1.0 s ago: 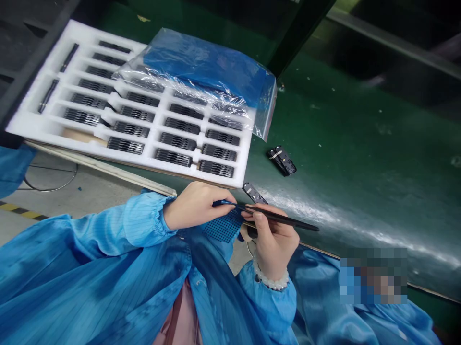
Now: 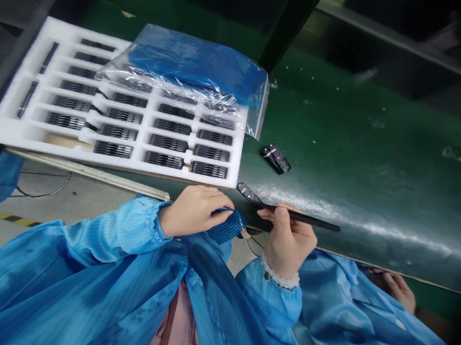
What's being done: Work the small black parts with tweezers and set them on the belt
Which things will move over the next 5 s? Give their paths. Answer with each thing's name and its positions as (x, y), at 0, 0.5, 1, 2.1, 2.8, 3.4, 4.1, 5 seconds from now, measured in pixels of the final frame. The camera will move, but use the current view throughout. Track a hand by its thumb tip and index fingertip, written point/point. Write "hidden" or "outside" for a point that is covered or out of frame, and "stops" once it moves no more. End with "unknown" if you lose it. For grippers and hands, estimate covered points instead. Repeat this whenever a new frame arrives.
black tweezers: (300, 217) (303, 214) (302, 212) (296, 226) (266, 207) (318, 164) (290, 163) (282, 158)
blue sheet of small stickers: (226, 225) (235, 233) (236, 233) (236, 234) (238, 235) (235, 234) (244, 233) (238, 235)
small flat black part: (250, 195) (248, 193) (249, 193) (249, 193) (250, 191) (300, 148) (277, 153) (268, 143)
left hand: (232, 210)/(231, 209) (240, 221)/(236, 217) (241, 221)/(236, 216) (241, 220)/(236, 216) (239, 222)/(236, 220) (237, 221)/(237, 220) (245, 222)/(245, 219) (243, 222)/(243, 219)
right hand: (275, 205)/(272, 204) (279, 203)/(278, 204) (278, 201)/(276, 202) (272, 212)/(276, 209) (259, 202)/(257, 193) (302, 158)/(315, 150) (270, 164)/(285, 151) (281, 155)/(279, 142)

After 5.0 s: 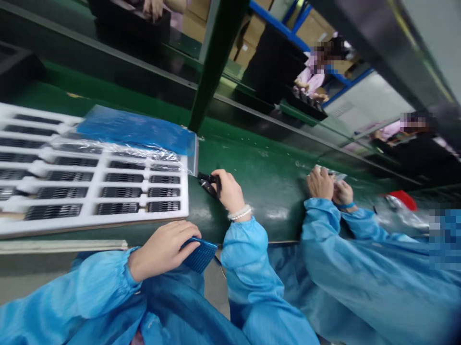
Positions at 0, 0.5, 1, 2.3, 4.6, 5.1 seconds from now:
black tweezers: (218, 186) (244, 218) (231, 234) (230, 180) hidden (218, 195)
blue sheet of small stickers: (199, 254) (181, 243) (198, 240) (197, 254) (190, 232) (192, 259)
small flat black part: (207, 178) (219, 184) (219, 184) (217, 176) hidden (202, 188)
left hand: (200, 241)/(200, 239) (205, 216)/(215, 219) (195, 221)/(197, 224) (192, 233)/(195, 235) (197, 239)/(197, 235) (190, 242)/(193, 242)
right hand: (217, 184)/(213, 176) (228, 205)/(231, 204) (215, 226)/(218, 222) (222, 182)/(224, 174) unknown

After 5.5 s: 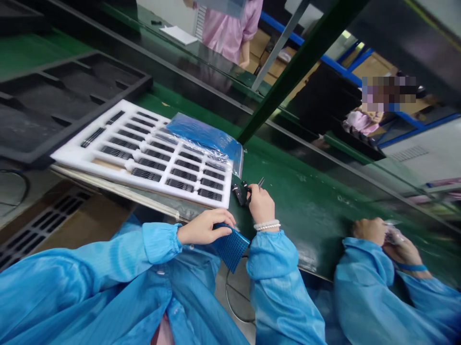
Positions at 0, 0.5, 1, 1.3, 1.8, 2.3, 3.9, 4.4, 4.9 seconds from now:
black tweezers: (255, 189) (265, 200) (249, 202) (243, 194) hidden hidden (252, 242) (251, 234) (248, 226)
blue sheet of small stickers: (230, 246) (231, 247) (229, 248) (230, 248) (229, 249) (230, 250) (223, 230) (224, 222) (223, 216)
stack of small black parts: (238, 195) (238, 195) (238, 193) (238, 189) (274, 183) (280, 183) stops
right hand: (251, 193)/(248, 189) (260, 195)/(259, 192) (237, 199)/(241, 195) (236, 192)/(239, 188) (273, 184)/(275, 184) (283, 172)/(284, 174) (237, 231)/(245, 237) (237, 220)/(244, 227) (238, 214)/(241, 216)

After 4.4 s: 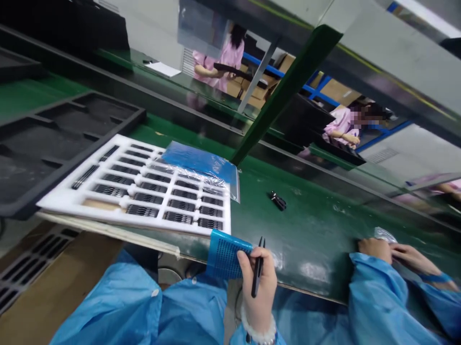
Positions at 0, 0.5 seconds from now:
black tweezers: (258, 267) (254, 259)
right hand: (241, 253)/(249, 259) (241, 246)/(244, 247)

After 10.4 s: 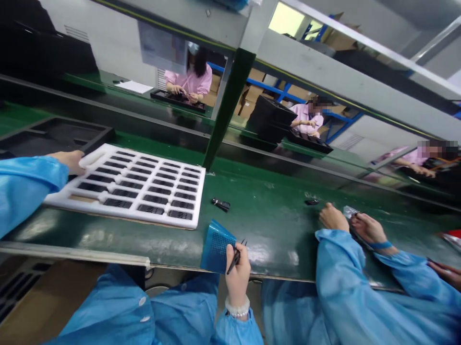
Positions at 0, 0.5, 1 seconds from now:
black tweezers: (236, 258) (237, 259) (246, 263)
stack of small black parts: hidden (65, 173) (200, 194)
left hand: (98, 160)/(91, 158) (81, 157)/(82, 169) (189, 205)/(201, 194)
right hand: (230, 248)/(230, 248) (230, 248)/(229, 250) (241, 250)/(238, 253)

